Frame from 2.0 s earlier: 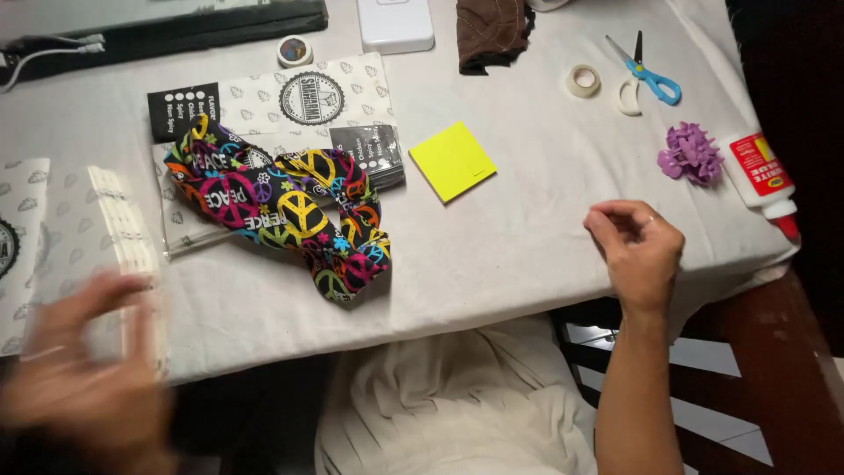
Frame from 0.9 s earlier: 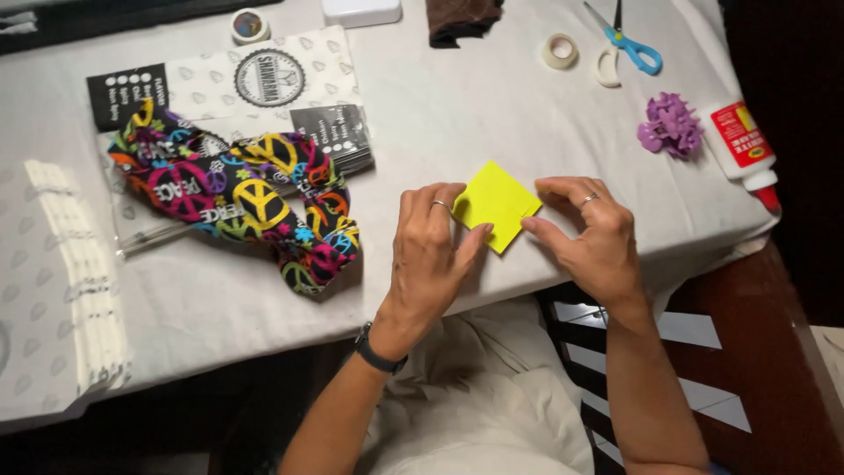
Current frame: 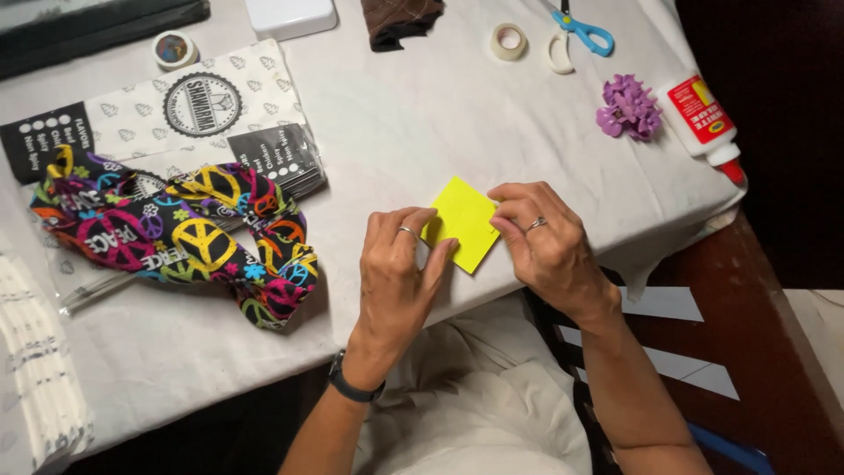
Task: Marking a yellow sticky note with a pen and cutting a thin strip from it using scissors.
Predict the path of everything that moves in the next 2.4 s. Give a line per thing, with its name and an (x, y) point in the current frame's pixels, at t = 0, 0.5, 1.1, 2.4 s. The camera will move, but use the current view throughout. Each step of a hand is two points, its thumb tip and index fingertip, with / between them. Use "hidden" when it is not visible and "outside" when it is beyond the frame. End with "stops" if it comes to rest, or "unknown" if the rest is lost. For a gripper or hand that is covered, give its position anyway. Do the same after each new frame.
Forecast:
yellow sticky note pad: (463, 224) (471, 237) (477, 247) (467, 255)
blue and white scissors: (570, 29) (570, 29) (568, 29) (560, 141)
left hand: (452, 236)/(435, 211) (461, 247)/(446, 228) (496, 291)/(445, 189) (468, 308)/(432, 218)
right hand: (490, 217)/(496, 217) (491, 227)/(494, 227) (540, 77)/(582, 43) (483, 227)/(486, 225)

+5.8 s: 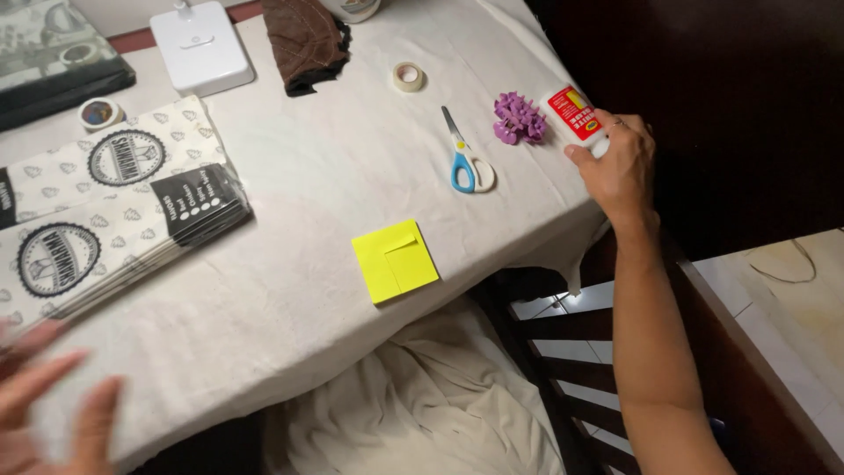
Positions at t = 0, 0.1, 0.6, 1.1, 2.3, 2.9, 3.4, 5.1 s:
white glue bottle with red label: (576, 116) (575, 125) (553, 131) stops
packs of shawarma wrappers: (99, 211) (99, 211) (99, 211) (99, 211) (99, 211) (104, 218) (114, 214) (221, 196)
left hand: (108, 377)/(80, 358) (212, 400)/(192, 377) (387, 401)/(373, 362) (386, 393)/(373, 357) (380, 398)/(379, 382) (99, 219)/(46, 176) outside (274, 223)/(243, 188)
right hand: (568, 152)/(598, 110) (571, 164)/(596, 118) (572, 163)/(554, 108) (458, 105)/(433, 76) (282, 100)/(281, 48) (177, 194)/(184, 136) (177, 160)/(239, 173) unknown

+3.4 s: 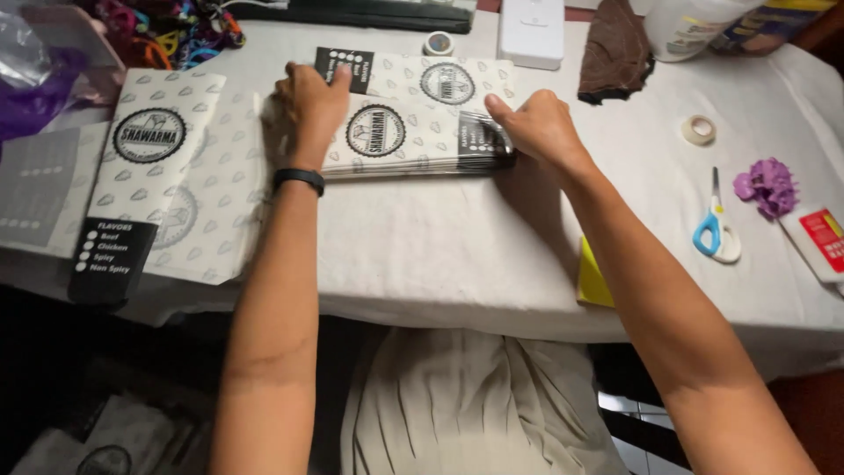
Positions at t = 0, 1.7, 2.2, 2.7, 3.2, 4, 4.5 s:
packs of shawarma wrappers: (409, 116) (491, 142) (509, 139) stops
packs of shawarma wrappers: hidden outside outside outside outside (254, 193) (311, 183)
left hand: (342, 66)/(307, 75) (525, 184)/(516, 144) (169, 441)/(179, 444) (106, 474)/(117, 465) outside (183, 232)/(197, 190) (264, 213)/(271, 163)

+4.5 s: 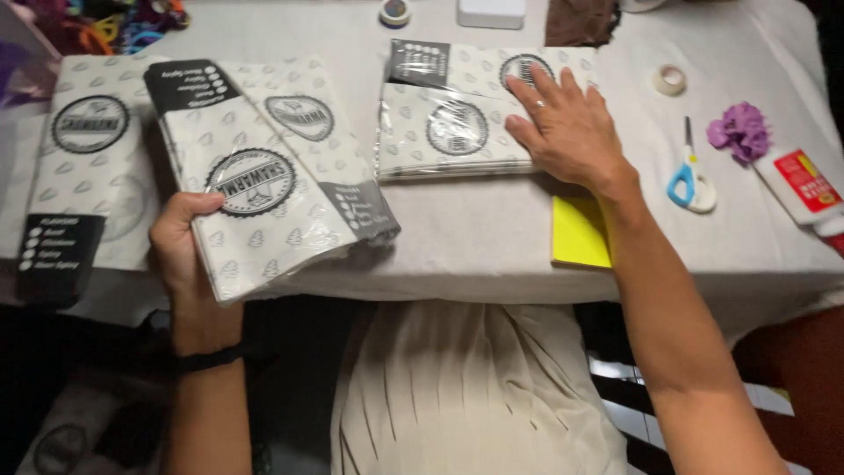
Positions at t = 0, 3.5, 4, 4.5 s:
packs of shawarma wrappers: (270, 165) (444, 95) stops
left hand: (216, 197)/(222, 145) outside outside outside

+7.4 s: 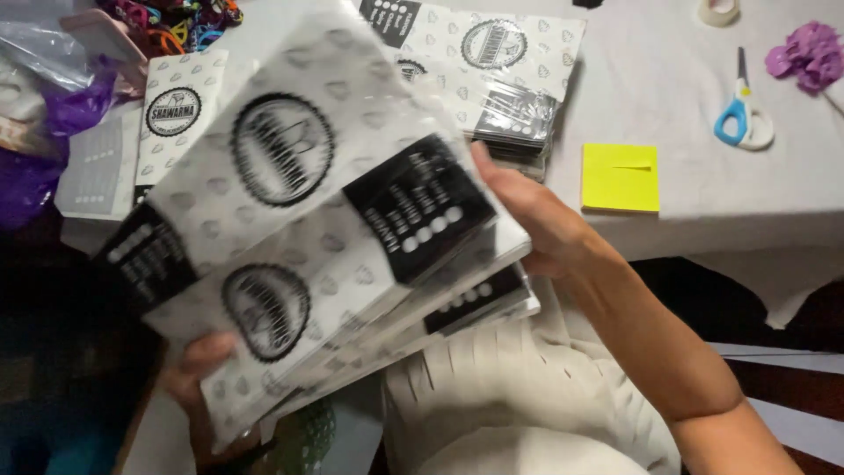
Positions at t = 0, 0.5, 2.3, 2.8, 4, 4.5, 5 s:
packs of shawarma wrappers: (316, 231) (399, 120) (443, 16) stops
clear ballpoint pen: hidden hidden hidden outside outside (775, 249) (709, 259)
black pen cap: hidden hidden hidden hidden (741, 263) (646, 275) (645, 273)
left hand: (226, 349)/(229, 353) (214, 181)/(253, 186) (547, 166)/(519, 135) (617, 208)/(620, 146) (741, 278)/(737, 264) (639, 279)/(637, 295) (635, 277)/(643, 283)
right hand: (476, 162)/(409, 181) (634, 55)/(586, 33) outside outside (827, 252)/(832, 221) outside (746, 262)/(717, 239)

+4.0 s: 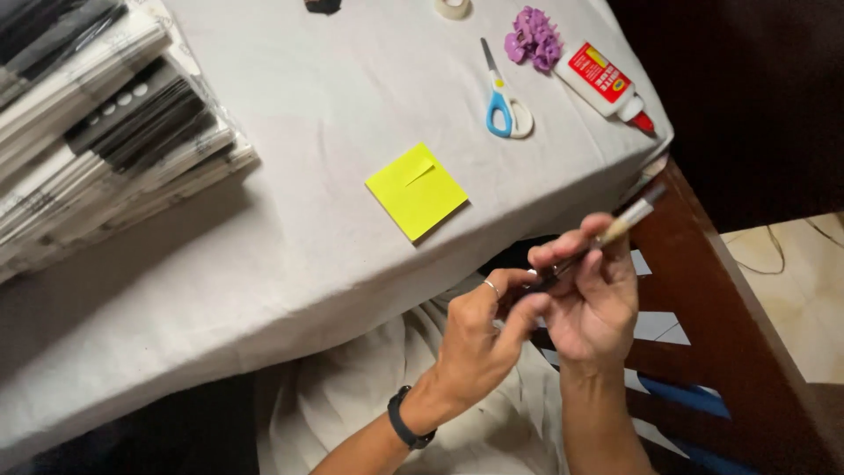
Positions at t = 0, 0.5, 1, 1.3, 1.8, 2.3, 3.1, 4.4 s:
yellow sticky note pad: (417, 191) (417, 191) (417, 191) (417, 191) (417, 191) (417, 191) (413, 187) (430, 202)
clear ballpoint pen: (604, 237) (557, 266) (512, 293) (511, 300) (503, 321) (542, 259) (484, 160) (484, 164)
black pen cap: (538, 282) (470, 312) (466, 319) (469, 320) (477, 333) (500, 273) (537, 216) (527, 216)
left hand: (542, 300)/(535, 281) (465, 321)/(470, 334) (458, 331)/(468, 328) (459, 331)/(471, 328) (473, 337)/(473, 343) (478, 319)/(440, 269) (398, 203)/(329, 148) (399, 213)/(354, 159)
right hand: (593, 254)/(588, 225) (777, 241)/(714, 223) (541, 285)/(512, 273) (547, 286)/(512, 279) (524, 312)/(501, 300) (585, 253)/(542, 236) (441, 140)/(429, 134) (426, 175)/(437, 137)

